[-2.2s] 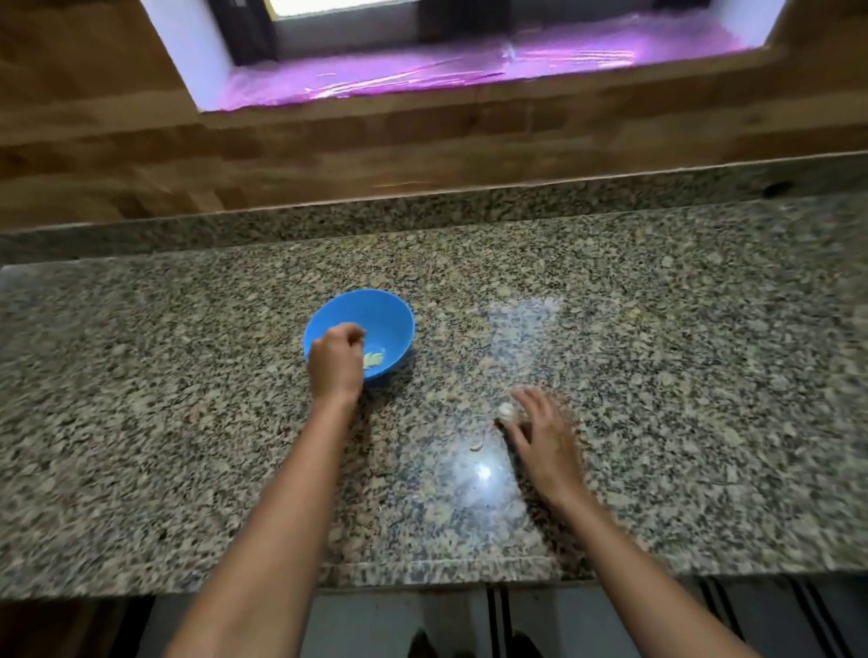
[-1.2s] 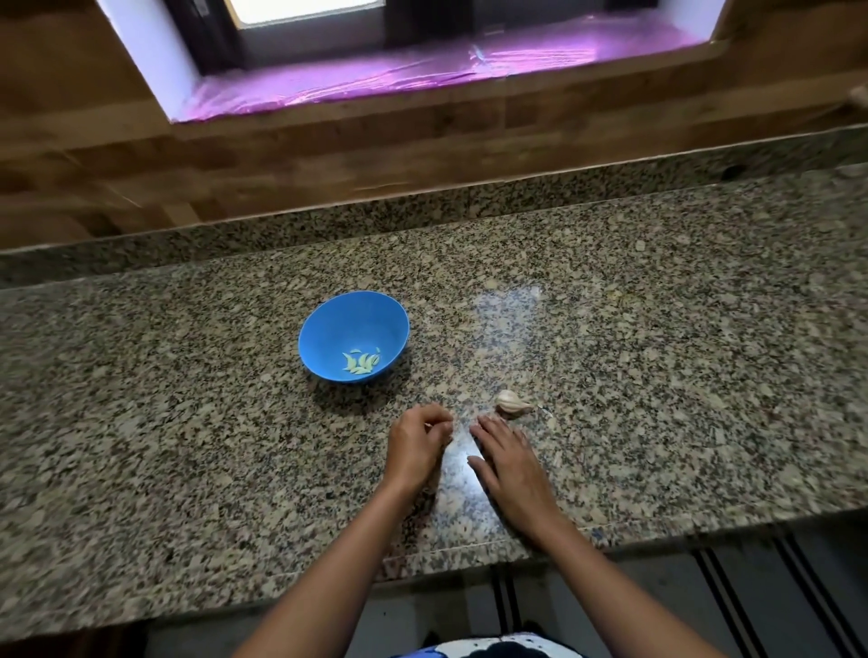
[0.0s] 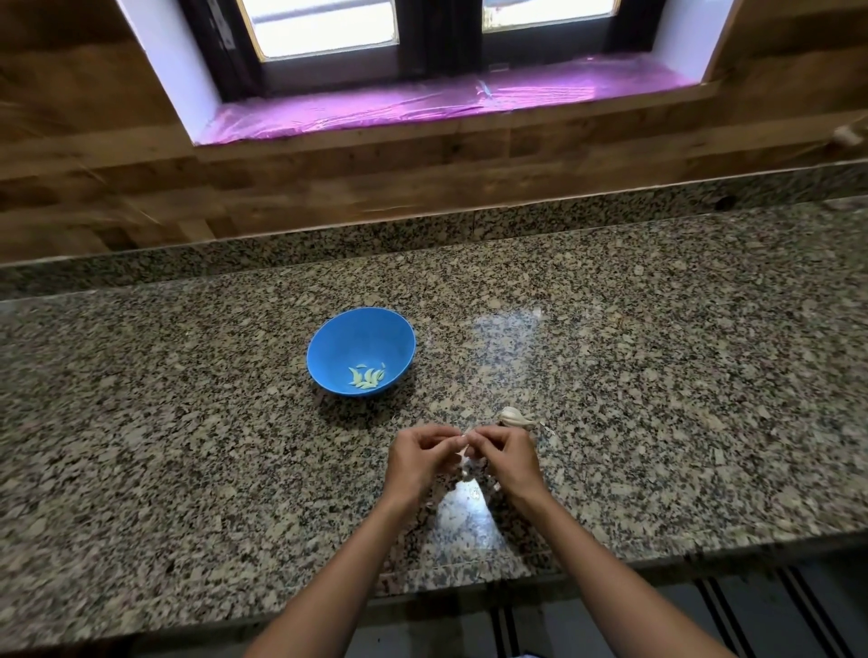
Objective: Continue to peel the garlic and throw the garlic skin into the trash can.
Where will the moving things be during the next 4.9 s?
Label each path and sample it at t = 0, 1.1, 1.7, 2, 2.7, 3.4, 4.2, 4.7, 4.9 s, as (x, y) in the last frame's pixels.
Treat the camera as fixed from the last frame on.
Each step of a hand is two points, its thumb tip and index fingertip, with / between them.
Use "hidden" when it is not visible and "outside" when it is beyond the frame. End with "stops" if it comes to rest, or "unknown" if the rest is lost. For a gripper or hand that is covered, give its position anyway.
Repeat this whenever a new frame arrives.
small garlic clove: (467, 436) (458, 442) (462, 441) (461, 441) (464, 440) (465, 452) (451, 447) (457, 450) (460, 452)
left hand: (467, 442)/(467, 439) (457, 435)/(454, 442) (452, 439)/(455, 447) (456, 434)/(461, 433) (445, 426)/(446, 454) (460, 453)/(457, 439) (452, 452)/(442, 430) (453, 453)/(448, 438) (456, 458)/(452, 443)
right hand: (467, 435)/(459, 438) (462, 444)/(459, 447) (465, 441)/(461, 440) (462, 440)/(455, 448) (461, 438)/(459, 449) (464, 453)/(458, 457) (470, 439)/(468, 459) (465, 450)/(457, 442) (470, 452)/(459, 452)

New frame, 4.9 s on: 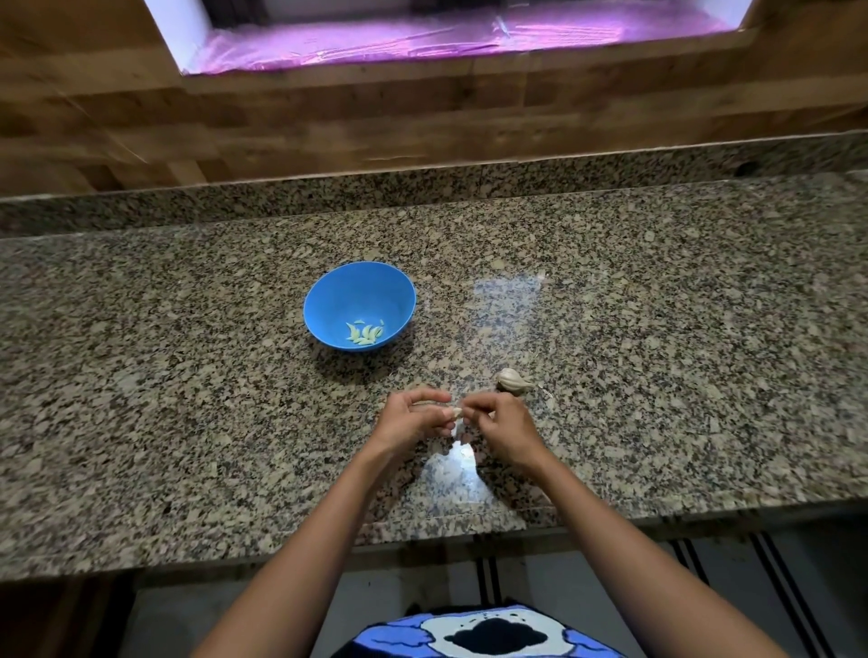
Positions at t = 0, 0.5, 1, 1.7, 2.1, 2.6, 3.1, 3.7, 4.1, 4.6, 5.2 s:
bits of garlic skin: hidden hidden hidden hidden hidden (224, 585) outside outside hidden hidden hidden
left hand: (453, 416)/(450, 401) (385, 401)/(387, 385) (450, 421)/(432, 384) (379, 502)/(395, 478) (382, 470)/(395, 468) (159, 627)/(143, 616) outside outside unknown
right hand: (467, 411)/(456, 411) (496, 415)/(487, 422) (523, 409)/(514, 432) (487, 438)/(501, 415) (490, 422)/(502, 419) (223, 585)/(220, 587) outside outside outside outside outside

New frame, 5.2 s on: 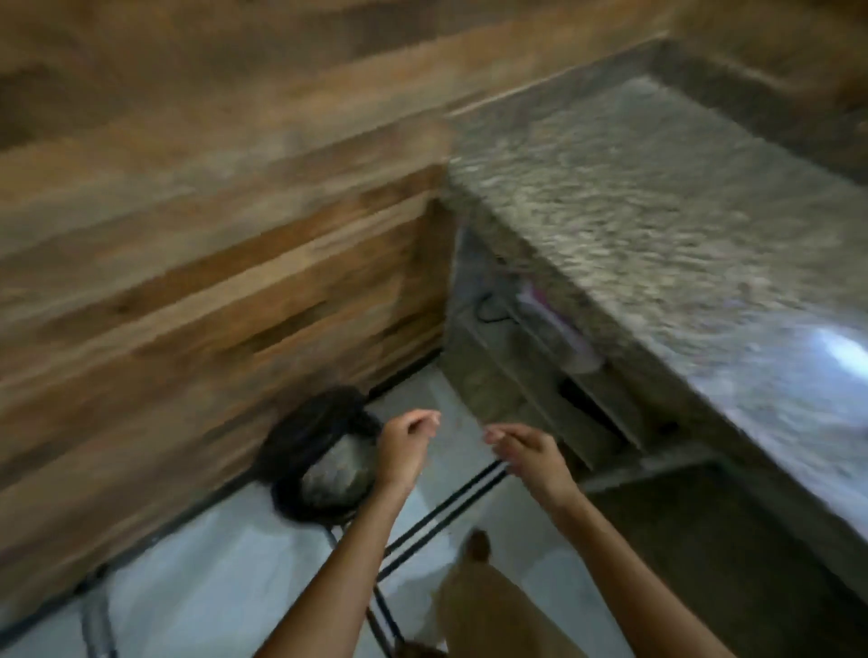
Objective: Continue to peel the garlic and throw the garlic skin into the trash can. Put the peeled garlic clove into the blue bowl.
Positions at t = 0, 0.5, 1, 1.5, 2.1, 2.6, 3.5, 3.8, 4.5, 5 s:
left hand: (433, 421)/(444, 422) outside outside outside outside outside outside outside outside outside
right hand: (495, 436)/(481, 435) outside outside outside outside outside outside outside outside outside

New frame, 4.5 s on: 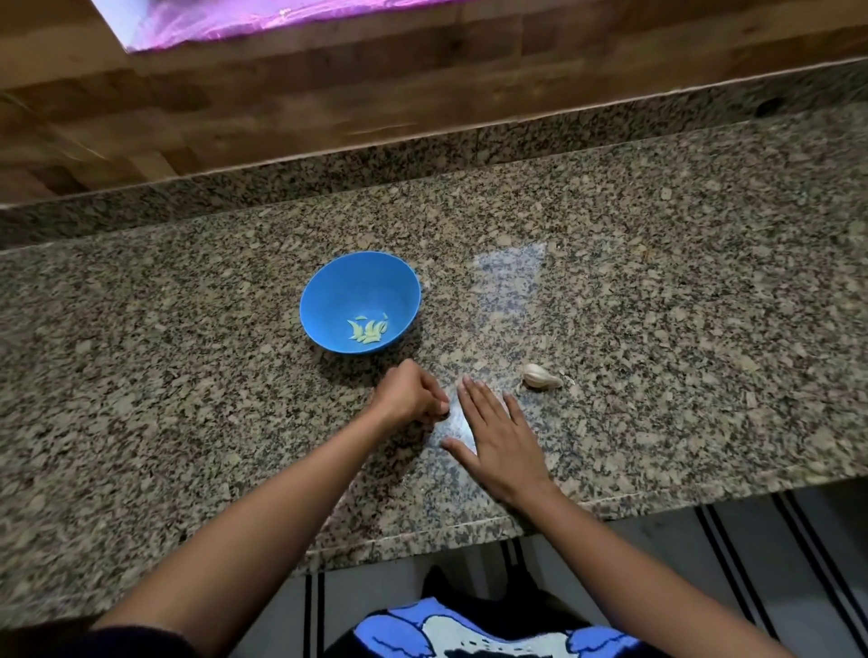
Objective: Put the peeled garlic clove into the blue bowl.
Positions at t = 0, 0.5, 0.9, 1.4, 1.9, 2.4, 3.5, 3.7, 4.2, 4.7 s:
small garlic clove: hidden hidden hidden hidden (454, 395) (450, 392) (452, 398) (452, 395) (457, 399) (451, 418)
left hand: (446, 407)/(445, 404) (466, 401)/(467, 401) (454, 395)/(452, 392) (435, 388)/(439, 393) (450, 394)/(453, 384) (443, 384)/(435, 395) (442, 399)/(449, 409) (436, 392)/(442, 406) (433, 409)/(430, 403) (446, 417)/(444, 401)
right hand: (444, 434)/(463, 377) (466, 398)/(460, 381) (511, 394)/(506, 378) (453, 433)/(459, 386) (457, 400)/(452, 372) (450, 395)/(446, 406) (460, 401)/(450, 413) (458, 401)/(454, 418) (460, 400)/(455, 413) (462, 413)/(448, 427)

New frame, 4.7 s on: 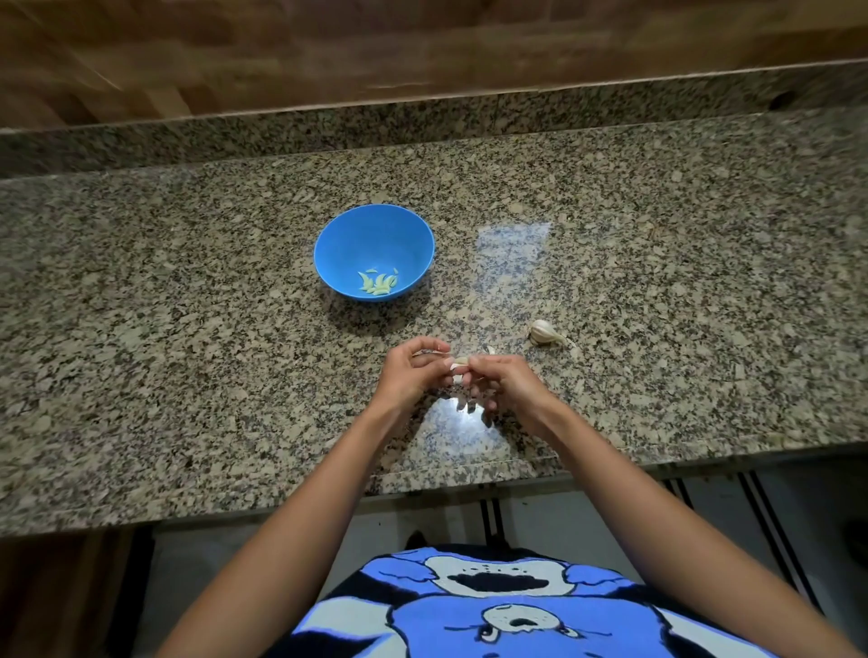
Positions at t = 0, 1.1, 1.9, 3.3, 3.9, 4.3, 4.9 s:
small garlic clove: (457, 366) (454, 358) hidden hidden (404, 357) stops
left hand: (453, 366)/(451, 352) (447, 357)/(452, 345) (393, 346)/(394, 333) (443, 344)/(456, 329) (445, 416)/(456, 411) (457, 388)/(462, 398) (471, 385)/(478, 381)
right hand: (468, 363)/(455, 374) (465, 366)/(457, 354) (527, 363)/(517, 364) (581, 349)/(573, 346) (526, 378)/(516, 384) (509, 397)/(502, 404) (581, 375)/(571, 376)

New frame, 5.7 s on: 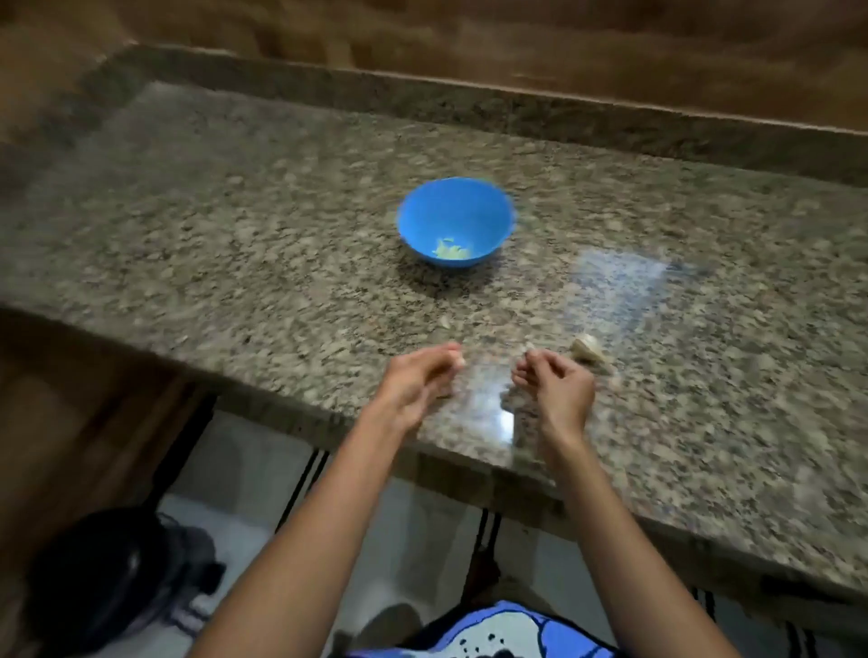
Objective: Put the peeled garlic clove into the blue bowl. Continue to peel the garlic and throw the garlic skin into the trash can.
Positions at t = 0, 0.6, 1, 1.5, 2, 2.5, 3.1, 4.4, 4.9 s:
bits of garlic skin: (528, 353) outside outside outside hidden hidden hidden hidden hidden
left hand: (457, 360)/(464, 352) outside outside outside (56, 615)/(67, 611) (55, 608)/(55, 598) outside/(2, 463) (448, 233)/(455, 232) (539, 357)/(538, 352)
right hand: (532, 351)/(520, 351) outside outside outside (64, 594)/(94, 578) (62, 584)/(67, 581) (37, 468)/(35, 472) (576, 354)/(582, 324) (585, 362)/(596, 342)

